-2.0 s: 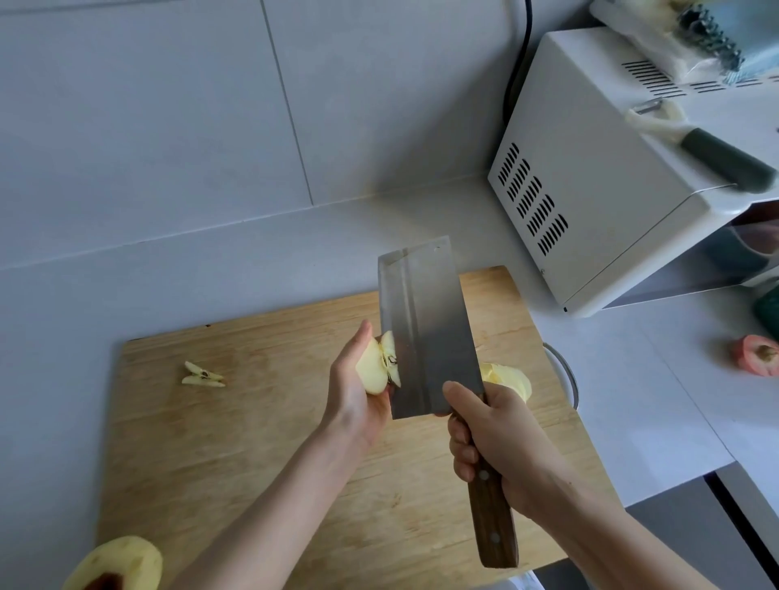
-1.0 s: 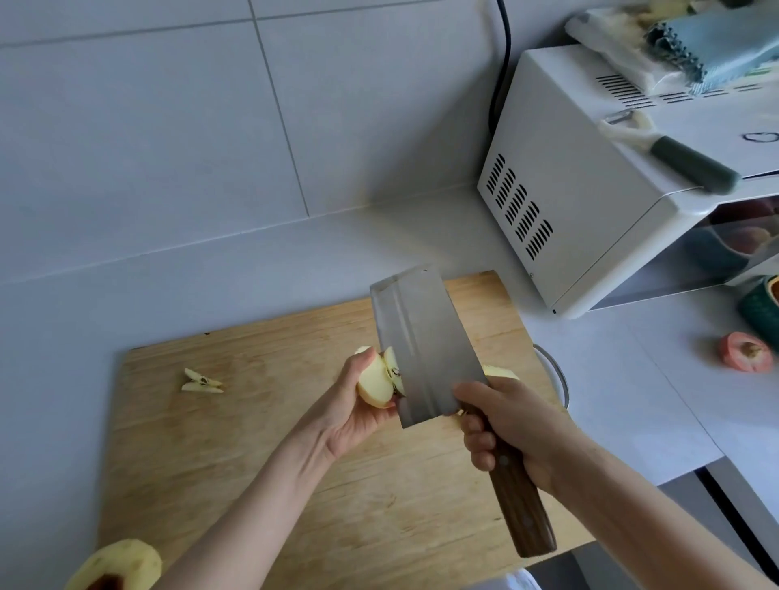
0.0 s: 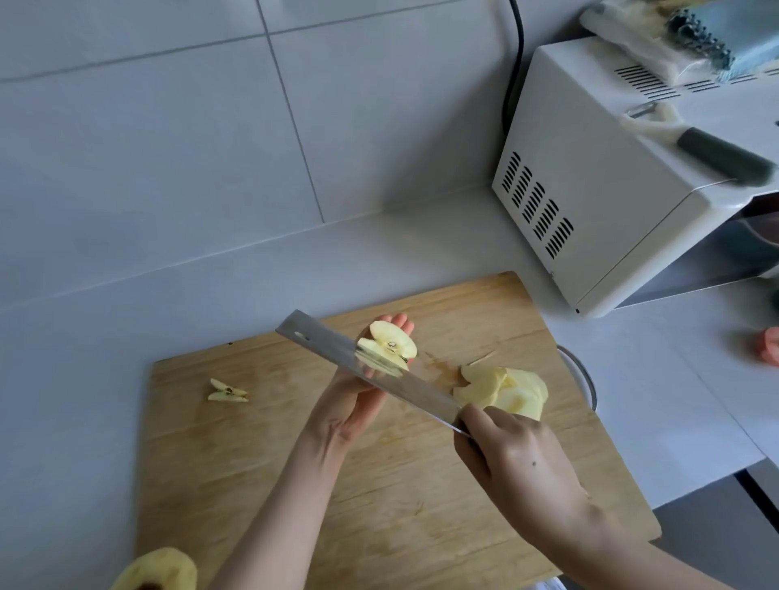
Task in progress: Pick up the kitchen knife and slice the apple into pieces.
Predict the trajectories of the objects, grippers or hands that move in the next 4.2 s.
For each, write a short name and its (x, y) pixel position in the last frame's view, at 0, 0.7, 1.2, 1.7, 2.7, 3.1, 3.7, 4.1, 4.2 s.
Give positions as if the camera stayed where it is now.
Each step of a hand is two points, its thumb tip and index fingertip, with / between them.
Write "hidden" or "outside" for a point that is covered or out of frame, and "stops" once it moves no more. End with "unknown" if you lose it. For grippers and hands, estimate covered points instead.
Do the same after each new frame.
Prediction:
cleaver with wooden handle: (399, 383) (404, 376) (403, 382) (404, 385) (414, 371) (410, 375) (408, 377) (405, 371) (405, 369)
peeled apple quarter: (389, 344) (391, 355) (397, 354) (391, 358) (403, 351) (406, 346) (411, 351) (411, 361) (406, 360)
left hand: (401, 363)/(400, 317) (401, 376)/(408, 326) (407, 382)/(411, 327) (406, 388)/(416, 335) (412, 372)/(424, 321) (426, 379)/(420, 318) (426, 370)/(420, 326) (424, 375)/(419, 334) (420, 380)/(414, 334)
right hand: (463, 424)/(477, 443) (456, 436)/(471, 437) (454, 436)/(472, 443) (450, 438)/(470, 443) (464, 441)/(494, 438) (458, 443)/(484, 438) (463, 446)/(483, 442) (462, 445)/(481, 438) (455, 439)/(477, 438)

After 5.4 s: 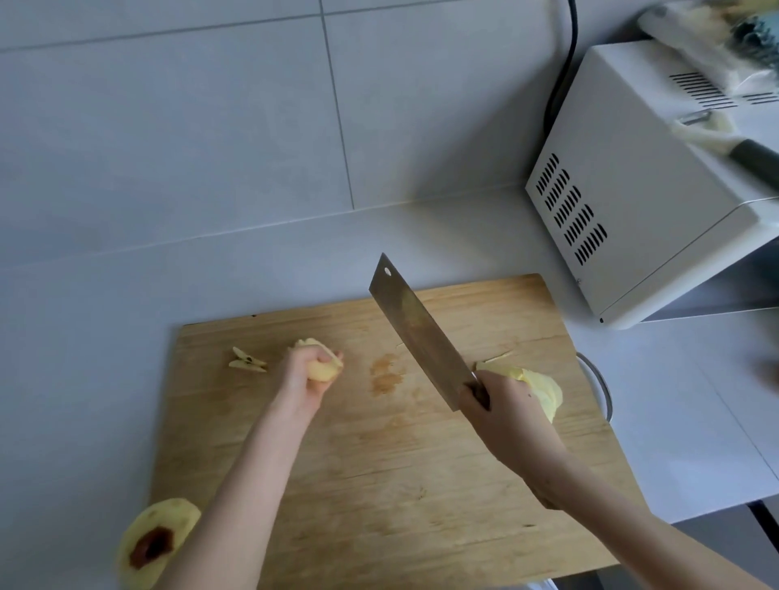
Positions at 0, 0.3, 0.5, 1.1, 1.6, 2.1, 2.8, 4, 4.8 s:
cleaver with wooden handle: (432, 349) (433, 352) (445, 358) (445, 374) (446, 377) (471, 382) (458, 393) (458, 388) (450, 384)
peeled apple quarter: (320, 362) (316, 359) (385, 362) (413, 388) (433, 415) (429, 408) (444, 414) stops
wedge of apple core: (304, 344) (262, 365) stops
left hand: (330, 365)/(322, 347) (335, 367)/(322, 338) (400, 382)/(384, 336) (420, 405)/(403, 357) (444, 435)/(422, 388) (432, 420)/(441, 377) (442, 428)/(449, 407) (435, 435)/(450, 411) (438, 435)/(451, 413)
right hand: (465, 383)/(484, 409) (465, 387)/(481, 412) (478, 395)/(492, 421) (472, 411)/(479, 435) (477, 415)/(487, 442) (507, 425)/(527, 454) (505, 436)/(517, 457) (498, 431)/(507, 452) (486, 427)/(496, 449)

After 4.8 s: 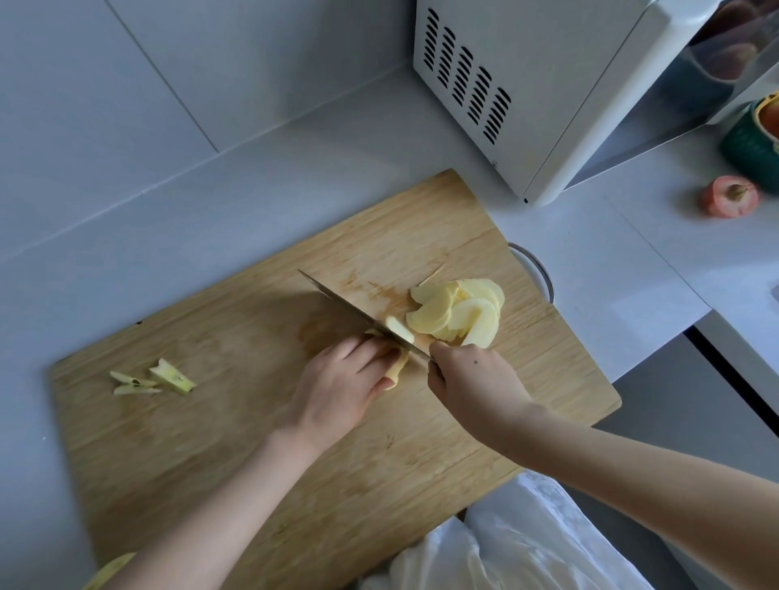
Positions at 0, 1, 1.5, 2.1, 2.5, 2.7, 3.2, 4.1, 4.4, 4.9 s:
cleaver with wooden handle: (383, 327) (392, 322) (384, 332) (387, 336) (379, 319) (384, 333) (378, 325) (414, 342) (428, 339) (433, 333)
left hand: (390, 380)/(396, 353) (388, 384)/(393, 358) (387, 385)/(391, 357) (390, 374)/(388, 357) (387, 383)/(391, 362) (387, 386)/(388, 363) (387, 381)/(388, 362) (452, 337)/(424, 317) (457, 304)/(429, 298) (460, 299)/(418, 294)
right hand: (434, 358)/(448, 378) (444, 356)/(465, 379) (439, 360)/(455, 381) (445, 363)/(466, 386) (429, 354)/(448, 373) (442, 361)/(462, 384) (423, 357)/(440, 376) (460, 362)/(465, 349) (482, 367)/(486, 355) (499, 368)/(497, 353)

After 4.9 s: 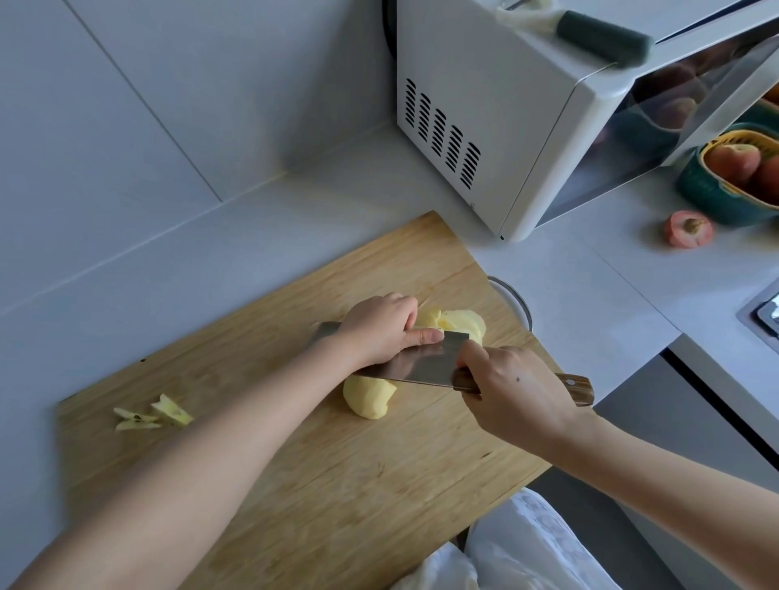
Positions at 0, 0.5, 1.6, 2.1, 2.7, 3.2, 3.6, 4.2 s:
cleaver with wooden handle: (417, 361) (432, 365) (369, 365) (365, 365) (366, 369) (353, 359) (361, 372) (356, 358)
left hand: (442, 329)/(404, 326) (411, 313)/(385, 294) (373, 380)/(364, 385) (373, 379)/(369, 375) (375, 382)/(367, 380) (371, 384)/(367, 379) (371, 387)/(364, 386) (368, 391)/(364, 388)
right hand: (480, 393)/(476, 379) (492, 385)/(484, 381) (421, 390)/(446, 421) (415, 384)/(436, 411) (417, 392)/(435, 418) (399, 384)/(415, 404) (413, 394)/(434, 421) (404, 382)/(424, 405)

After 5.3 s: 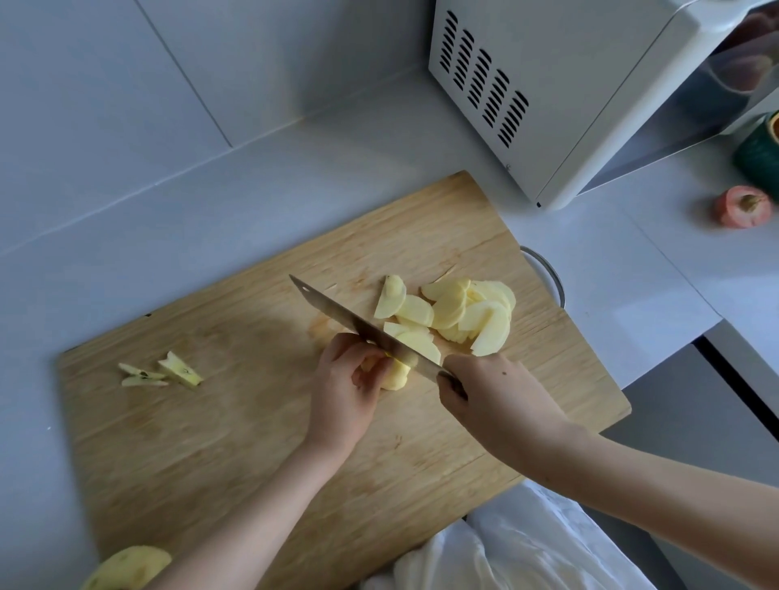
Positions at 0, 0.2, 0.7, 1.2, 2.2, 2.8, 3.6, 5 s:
cleaver with wooden handle: (382, 339) (373, 336) (384, 340) (380, 343) (380, 343) (381, 344) (365, 336) (378, 345)
right hand: (441, 368)/(465, 395) (427, 363)/(448, 388) (443, 372)/(468, 399) (438, 370)/(457, 395) (439, 369)/(462, 398) (442, 376)/(463, 403) (415, 363)/(437, 385) (438, 373)/(463, 401)

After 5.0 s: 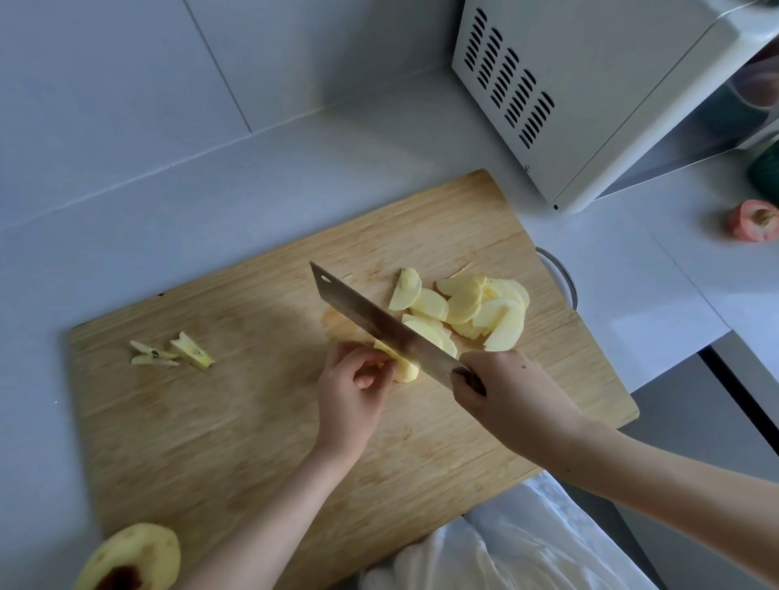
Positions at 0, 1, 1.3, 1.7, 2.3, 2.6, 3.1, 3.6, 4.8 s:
cleaver with wooden handle: (397, 335) (384, 336) (384, 329) (389, 335) (382, 324) (389, 333) (378, 328) (385, 335) (371, 330)
right hand: (455, 366)/(481, 394) (437, 365)/(459, 391) (430, 366)/(451, 391) (443, 371)/(467, 398) (433, 366)/(458, 391) (441, 371)/(468, 401) (425, 367)/(448, 394) (435, 370)/(459, 399) (418, 368)/(441, 394)

